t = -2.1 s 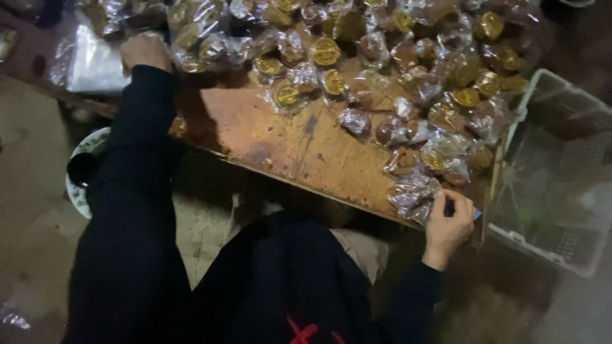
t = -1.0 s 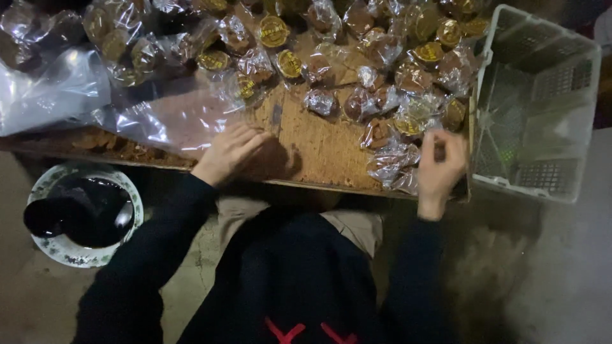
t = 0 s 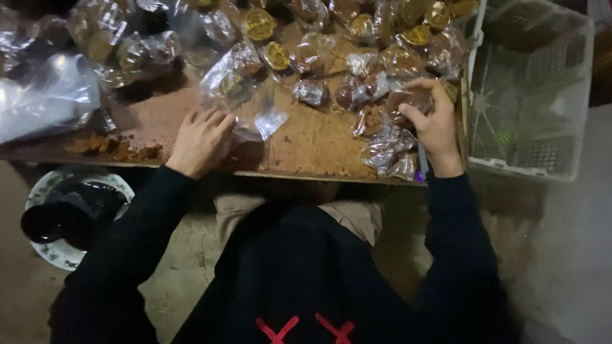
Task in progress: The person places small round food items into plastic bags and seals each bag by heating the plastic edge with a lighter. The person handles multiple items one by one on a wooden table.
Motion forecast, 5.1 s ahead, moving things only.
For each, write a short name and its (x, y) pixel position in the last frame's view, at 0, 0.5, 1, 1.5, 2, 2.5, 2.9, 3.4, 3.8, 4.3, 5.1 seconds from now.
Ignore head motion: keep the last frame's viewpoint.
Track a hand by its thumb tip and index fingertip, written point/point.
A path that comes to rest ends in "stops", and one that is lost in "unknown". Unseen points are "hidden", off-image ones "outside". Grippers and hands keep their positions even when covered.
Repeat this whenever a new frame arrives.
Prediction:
clear plastic bag: (234, 94) (228, 95) (221, 91) (228, 91) (199, 72) (260, 66) (250, 99) (247, 81) (244, 66) (237, 94) (243, 97)
wrapped round brown cake with gold label: (402, 60) (402, 60) (402, 60) (391, 76) (374, 74) (340, 123) (338, 131) (310, 139) (298, 140) (313, 146) (271, 147)
wrapped round brown cake: (407, 103) (450, 54) hidden hidden hidden hidden hidden hidden hidden hidden hidden
left hand: (230, 137)/(233, 119) (246, 144)/(252, 139) (259, 150)/(244, 143) (257, 149)/(246, 144) (202, 107)/(203, 115) (271, 82)/(258, 94) (252, 137)/(248, 135) (224, 91)/(225, 83) (221, 88)/(227, 69) (248, 127)/(244, 117) (255, 143)/(259, 135)
right hand: (409, 100)/(414, 82) (446, 67)/(434, 57) (389, 78)/(396, 55) (376, 104)/(381, 73) (377, 76)/(370, 70) (364, 101)/(344, 111) (334, 136)/(338, 101) (312, 145)/(303, 127) (293, 149)/(295, 135) (309, 154)/(306, 130) (266, 138)/(265, 128)

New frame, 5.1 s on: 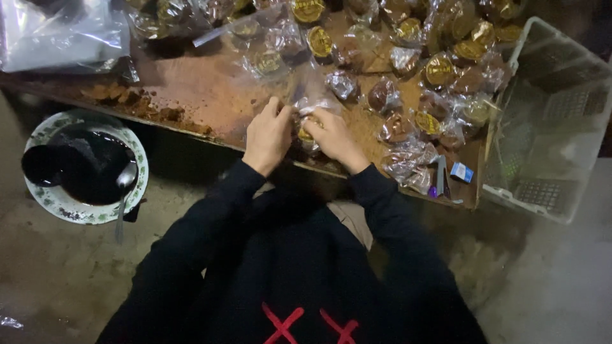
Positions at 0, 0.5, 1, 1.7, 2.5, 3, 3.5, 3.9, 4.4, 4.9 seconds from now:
clear plastic bag: (285, 75) (298, 82) (308, 94) (310, 100) (305, 88) (306, 90) (305, 96) stops
wrapped round brown cake with gold label: (308, 132) (312, 111) (319, 97) (325, 108) (320, 99) (322, 99) (321, 103) stops
wrapped round brown cake with gold label: (439, 71) (439, 71) (439, 71) (439, 69) hidden hidden hidden (378, 74) (355, 79) (351, 98)
left hand: (286, 124)/(292, 118) (293, 138)/(305, 100) (295, 135)/(311, 91) (300, 148)/(326, 101) (304, 134)/(323, 88) (312, 144)/(320, 88) (308, 135)/(318, 89) (321, 123)/(319, 88) (314, 122)/(314, 93) (312, 124)/(316, 94)
right hand: (301, 122)/(300, 111) (311, 108)/(326, 85) (305, 136)/(303, 123) (433, 69)/(437, 48) unknown

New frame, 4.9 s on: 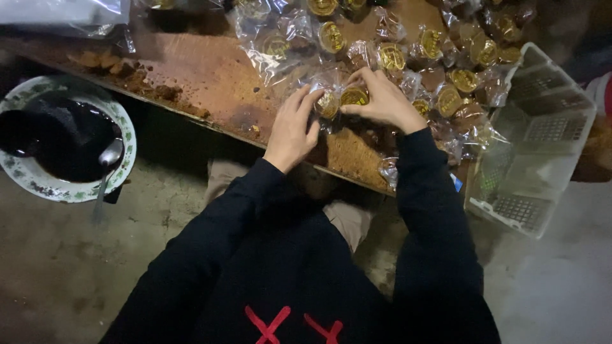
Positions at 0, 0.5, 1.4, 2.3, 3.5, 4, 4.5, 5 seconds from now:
clear plastic bag: (311, 94) (320, 93) (314, 95) (309, 93) (301, 87) (316, 108) (324, 115) (323, 117)
wrapped round brown cake with gold label: (326, 104) (326, 103) (326, 87) (328, 81) (324, 78) (331, 102) (336, 110) (334, 104)
wrapped round brown cake with gold label: (354, 99) (360, 139) (325, 128) (306, 110) (298, 89) (314, 120) (323, 121) (316, 122)
left hand: (315, 121)/(323, 92) (326, 127)/(325, 92) (302, 105)/(334, 80) (283, 121)/(273, 119) (314, 148)/(306, 150) (321, 113)/(304, 79) (337, 126)/(325, 81) (299, 92)/(299, 65)
right hand: (340, 115)/(349, 84) (348, 137)/(357, 119) (311, 127)/(312, 114) (294, 98)/(298, 100) (295, 96)/(299, 75) (322, 136)/(337, 134) (321, 147)/(334, 137) (328, 136)/(334, 132)

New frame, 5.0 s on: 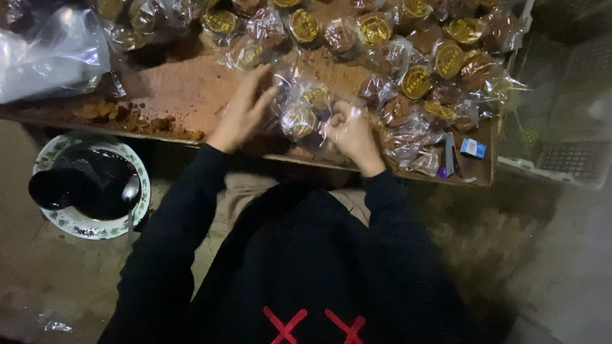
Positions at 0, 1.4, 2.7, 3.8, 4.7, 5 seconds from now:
clear plastic bag: (308, 113) (306, 109) (291, 100) (287, 106) (283, 102) (274, 101)
wrapped round brown cake with gold label: (315, 97) (302, 89) (294, 86) (288, 88) stops
wrapped round brown cake with gold label: (297, 121) (285, 110) hidden (262, 114) (265, 108) (263, 106)
left hand: (275, 95)/(270, 67) (300, 107)/(297, 70) (278, 75)/(278, 63) (279, 89)/(285, 69) (290, 140)/(280, 137) (319, 156)/(310, 151)
right hand: (320, 130)/(326, 124) (289, 141)/(323, 75) (303, 111)/(303, 97) (276, 127)/(288, 125) (281, 125)/(290, 124) (276, 129)/(286, 126)

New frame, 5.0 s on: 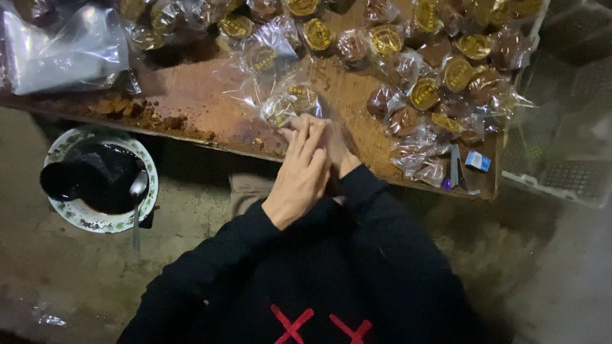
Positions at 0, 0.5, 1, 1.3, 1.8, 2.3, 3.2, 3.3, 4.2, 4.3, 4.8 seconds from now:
clear plastic bag: (287, 107) (307, 121) (307, 112) (325, 132) (325, 132) (325, 132) (302, 112) (301, 116) (292, 121) (296, 122) (297, 128)
wrapped round brown cake with gold label: (301, 98) (305, 97) (282, 81) (292, 88) (292, 88) (292, 88) (292, 88) (292, 88) (292, 88) (292, 88) (261, 78)
wrapped round brown cake with gold label: (277, 112) hidden hidden hidden hidden hidden (276, 111) (276, 111) (276, 111) (276, 111) (248, 103)
wrapped round brown cake with gold label: (302, 5) (302, 5) (302, 5) (302, 5) outside (396, 62) (350, 154) (347, 143) (304, 130) (302, 124) (277, 105)
left hand: (329, 162)/(321, 158) (303, 91)/(298, 72) (295, 90)/(286, 68) (311, 2)/outside (356, 18)/outside (400, 65)/outside (326, 150)/(334, 128) (320, 161)/(322, 125) (324, 168)/(329, 137) (325, 171)/(332, 143) (348, 207)/(374, 182)
right hand: (287, 135)/(296, 132) (305, 131)/(316, 123) (296, 150)/(322, 98) (389, 129)/(387, 131) (396, 127)/(389, 132) (414, 135)/(427, 109) (340, 139)/(336, 125) (341, 127)/(338, 115) (299, 156)/(287, 124) (302, 141)/(283, 114) (273, 125)/(250, 86)

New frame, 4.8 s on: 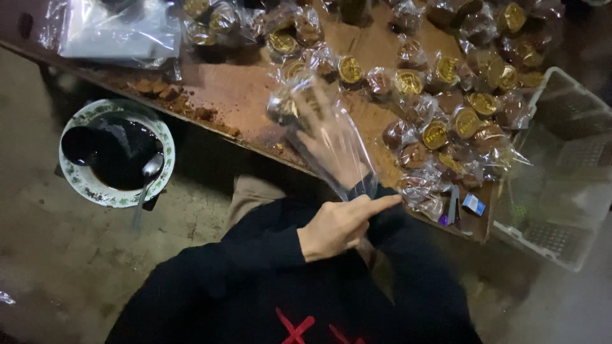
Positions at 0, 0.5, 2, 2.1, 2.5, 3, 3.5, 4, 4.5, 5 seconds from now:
clear plastic bag: (325, 139) (328, 137) (316, 121) (316, 120) (317, 123) (319, 125) (320, 129) (316, 126) (311, 124) (316, 126)
wrapped round brown cake with gold label: (301, 88) (314, 94) (288, 82) stops
wrapped round brown cake with gold label: (283, 108) hidden (271, 99) stops
wrapped round brown cake with gold label: (311, 115) (330, 132) (300, 114) stops
wrapped round brown cake with gold label: (435, 134) (435, 134) (434, 145) (427, 151) (432, 127) (400, 149) (372, 190) (354, 157) (340, 142) (341, 137)
left hand: (359, 219)/(391, 198) (322, 97)/(320, 68) (348, 174)/(358, 146) (349, 173)/(358, 148) (348, 175)/(357, 153) (344, 171)/(350, 166) (350, 177)/(358, 169) (334, 175)/(343, 160) (349, 176)/(360, 164) (346, 146)/(362, 123)
right hand: (299, 133)/(290, 93) (321, 156)/(344, 124) (431, 157)/(437, 141) (422, 173)/(427, 151) (413, 127)/(433, 114) (383, 143)/(396, 133) (365, 177)/(357, 164) (354, 145)/(357, 126) (342, 149)/(349, 119) (337, 149)/(346, 128)

